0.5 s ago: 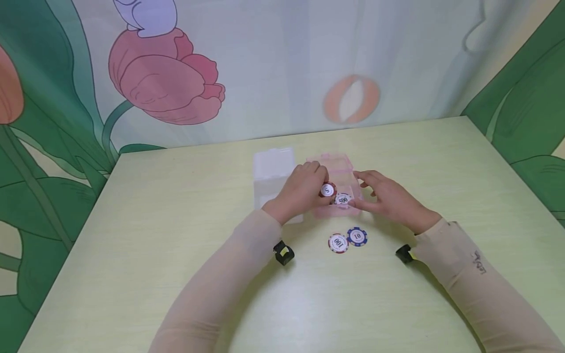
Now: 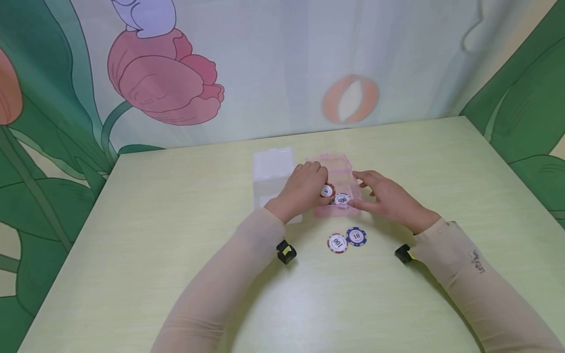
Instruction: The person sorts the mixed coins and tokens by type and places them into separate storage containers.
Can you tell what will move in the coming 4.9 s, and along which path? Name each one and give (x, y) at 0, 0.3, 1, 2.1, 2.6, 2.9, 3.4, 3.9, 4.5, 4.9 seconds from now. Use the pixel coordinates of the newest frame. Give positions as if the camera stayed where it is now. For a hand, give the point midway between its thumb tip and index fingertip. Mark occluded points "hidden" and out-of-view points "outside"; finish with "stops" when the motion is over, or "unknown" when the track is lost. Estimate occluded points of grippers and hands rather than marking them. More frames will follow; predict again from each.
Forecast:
left hand: (323, 190) (324, 190) (325, 191) (329, 227) (333, 235) stops

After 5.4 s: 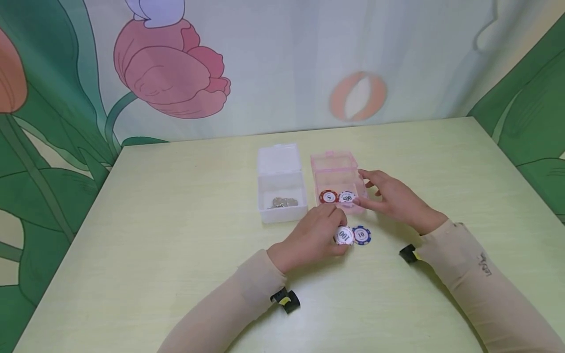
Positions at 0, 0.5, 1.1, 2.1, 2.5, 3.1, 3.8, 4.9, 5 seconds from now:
white 100 poker chip: (344, 235) (340, 228) (334, 204) (336, 185) (339, 186) (342, 196) stops
left hand: (339, 232) (336, 224) (331, 202) (332, 186) (335, 187) (338, 187) (340, 184) (344, 211) (345, 213)

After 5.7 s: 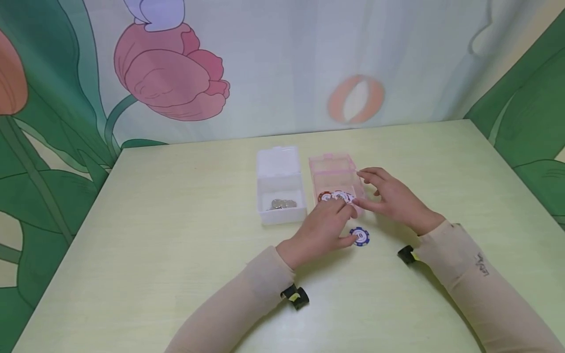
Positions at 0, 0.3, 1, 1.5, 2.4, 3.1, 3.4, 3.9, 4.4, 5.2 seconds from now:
blue 10 poker chip: (359, 236) (359, 236) (360, 236) (359, 235) (360, 239) (362, 240) (361, 240) (359, 237) (349, 223) (332, 196)
left hand: (349, 222) (352, 227) (353, 230) (352, 230) (352, 234) (354, 235) (354, 236) (353, 232) (342, 220) (326, 195)

